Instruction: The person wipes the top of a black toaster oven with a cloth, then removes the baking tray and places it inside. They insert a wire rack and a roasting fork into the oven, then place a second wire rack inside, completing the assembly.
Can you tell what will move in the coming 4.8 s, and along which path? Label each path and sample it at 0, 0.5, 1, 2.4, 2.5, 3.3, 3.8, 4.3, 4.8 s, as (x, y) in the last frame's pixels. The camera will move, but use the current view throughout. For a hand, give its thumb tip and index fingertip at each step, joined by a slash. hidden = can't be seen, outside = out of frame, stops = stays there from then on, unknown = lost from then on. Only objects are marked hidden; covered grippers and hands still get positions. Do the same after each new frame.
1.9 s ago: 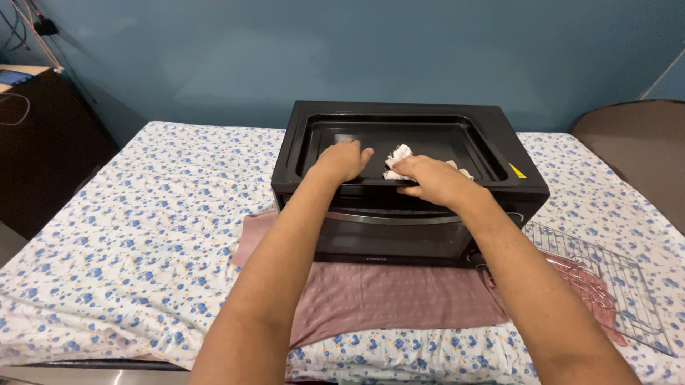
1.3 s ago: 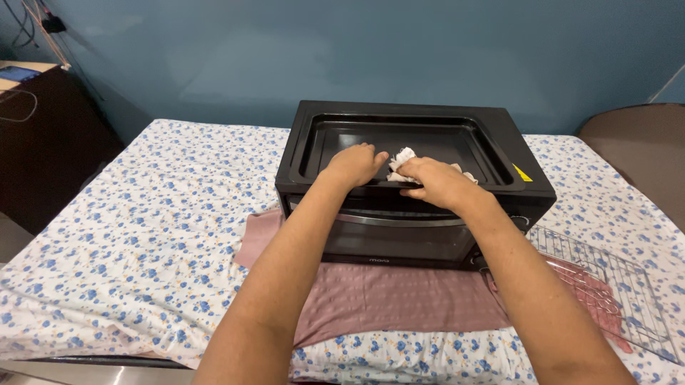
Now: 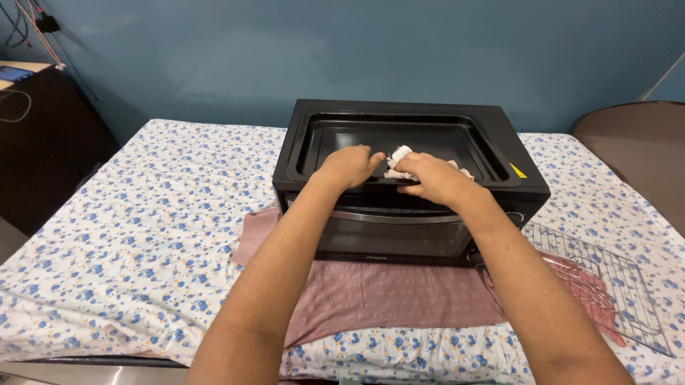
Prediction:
black baking tray: (398, 147) (396, 148) (396, 151) (391, 155) (391, 155) (392, 159) (392, 160) (392, 158) (397, 139)
stained white cloth: (415, 164) (419, 168) (415, 171) (455, 145) (450, 143) (446, 139) stops
left hand: (382, 154)/(367, 154) (382, 160)/(367, 162) (374, 160)/(361, 157) (345, 159)/(333, 143) (345, 158)/(333, 143) (330, 149)/(314, 132) (323, 142)/(308, 136) (320, 130)/(313, 142) (320, 109)/(314, 123)
right hand: (401, 192)/(394, 169) (402, 195)/(395, 173) (392, 210)/(391, 178) (443, 154)/(449, 139) (437, 148)/(443, 132) (485, 153)/(490, 135) (482, 155)/(486, 136) (487, 150)/(487, 132) (493, 130)/(494, 111)

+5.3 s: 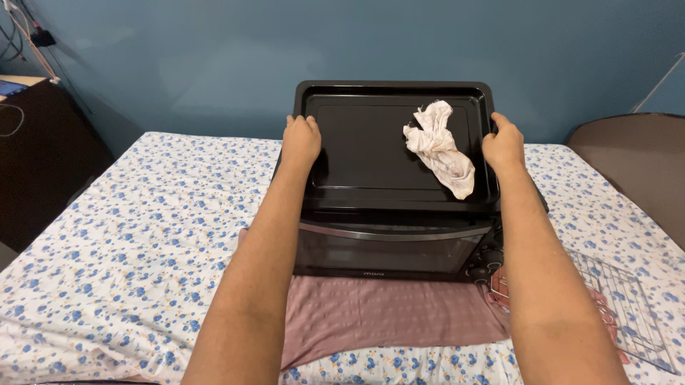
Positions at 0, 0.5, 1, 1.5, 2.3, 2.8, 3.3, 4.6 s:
black baking tray: (393, 143) (399, 150) (415, 160) (431, 171) (428, 181) (461, 187) (519, 209) (656, 295)
left hand: (310, 117)/(305, 124) (317, 121)/(312, 130) (332, 131)/(327, 141) (349, 140)/(343, 153) (347, 150)/(342, 158) (371, 151)/(367, 161) (427, 158)/(420, 168) (558, 209)/(547, 212)
right hand: (495, 136)/(497, 113) (495, 140)/(500, 121) (517, 153)/(518, 133) (535, 168)/(535, 148) (532, 178)/(528, 160) (570, 188)/(565, 168) (648, 225)/(644, 202) outside

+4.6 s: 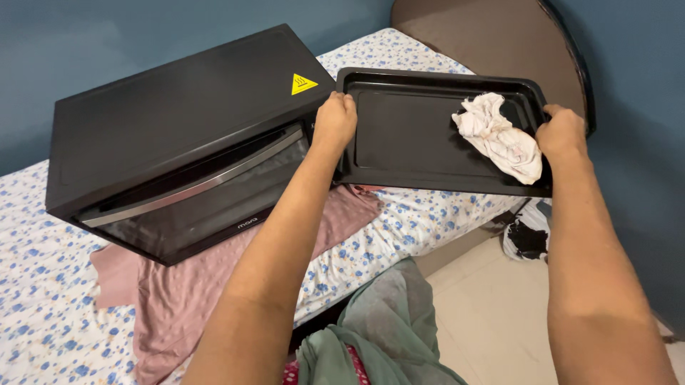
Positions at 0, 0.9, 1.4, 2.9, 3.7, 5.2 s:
black baking tray: (441, 130) (446, 158) (430, 163) (413, 149) (422, 152) (422, 152)
stained white cloth: (498, 137) (498, 137) (498, 137) (498, 137) (410, 103) (80, 157)
left hand: (347, 94)/(347, 101) (365, 132)/(364, 138) (358, 145)/(354, 144) (371, 154)/(352, 139) (408, 162)/(401, 139) (216, 115)/(192, 88)
right hand: (549, 126)/(547, 106) (538, 153)/(537, 136) (511, 156)/(510, 141) (458, 144)/(476, 131) (415, 142)/(414, 127) (262, 101)/(238, 83)

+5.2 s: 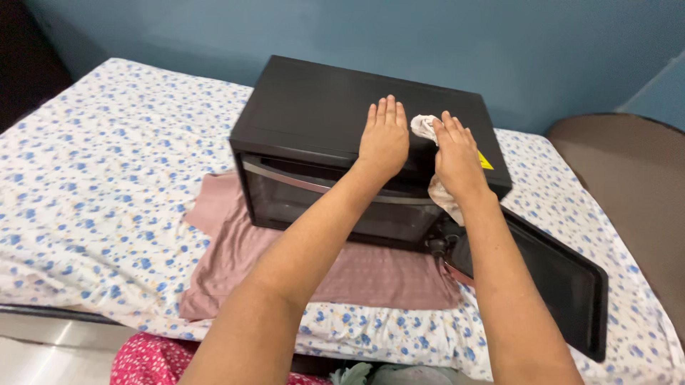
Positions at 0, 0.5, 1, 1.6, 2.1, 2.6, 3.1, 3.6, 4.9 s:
stained white cloth: (439, 166) (414, 142) (409, 140) (414, 142) (418, 146) (417, 146) (419, 146) (417, 129) (418, 130)
left hand: (399, 134)/(396, 103) (358, 129)/(342, 101) (354, 128)/(339, 108) (355, 128)/(340, 109) stops
right hand: (445, 147)/(437, 121) (381, 137)/(382, 116) (376, 135)/(379, 117) (376, 135)/(381, 116) (378, 137)/(384, 118) (378, 138)/(383, 119) (378, 138)/(384, 119) (378, 121)/(384, 103) (379, 125)/(387, 108)

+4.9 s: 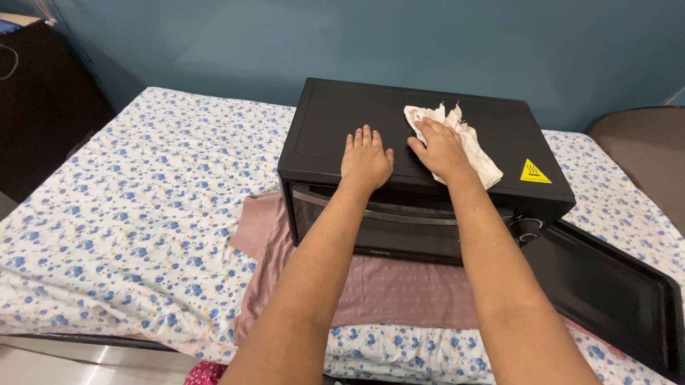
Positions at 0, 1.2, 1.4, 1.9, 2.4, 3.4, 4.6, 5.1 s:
stained white cloth: (456, 144) (455, 145) (457, 143) (459, 144) (465, 152) (473, 176) stops
left hand: (389, 150)/(373, 130) (389, 149)/(373, 129) (390, 148)/(373, 130) (390, 149)/(374, 130) (392, 147)/(375, 128) (393, 165)/(379, 143) (397, 214)/(381, 169) (397, 217)/(385, 171)
right hand: (411, 140)/(418, 121) (414, 138)/(419, 124) (417, 136)/(425, 120) (416, 138)/(424, 124) (432, 144)/(426, 134) (437, 166)/(434, 153) (399, 222)/(413, 176) (402, 217)/(415, 180)

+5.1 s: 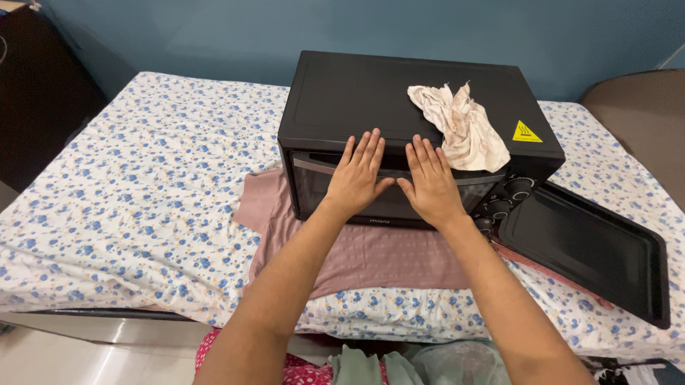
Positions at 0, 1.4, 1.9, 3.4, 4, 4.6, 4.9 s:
glass oven door with handle: (387, 192) (389, 187) (391, 188) (393, 231) (391, 242) (389, 249) (386, 255)
left hand: (394, 181)/(380, 137) (393, 182)/(377, 142) (389, 195)/(377, 156) (374, 264)/(376, 230) (370, 281)/(377, 250) (370, 280)/(366, 249) (367, 294)/(364, 265)
right hand: (398, 181)/(409, 144) (399, 186)/(407, 154) (399, 198)/(407, 165) (406, 270)/(406, 238) (399, 289)/(400, 253) (394, 281)/(395, 256) (390, 296)/(391, 270)

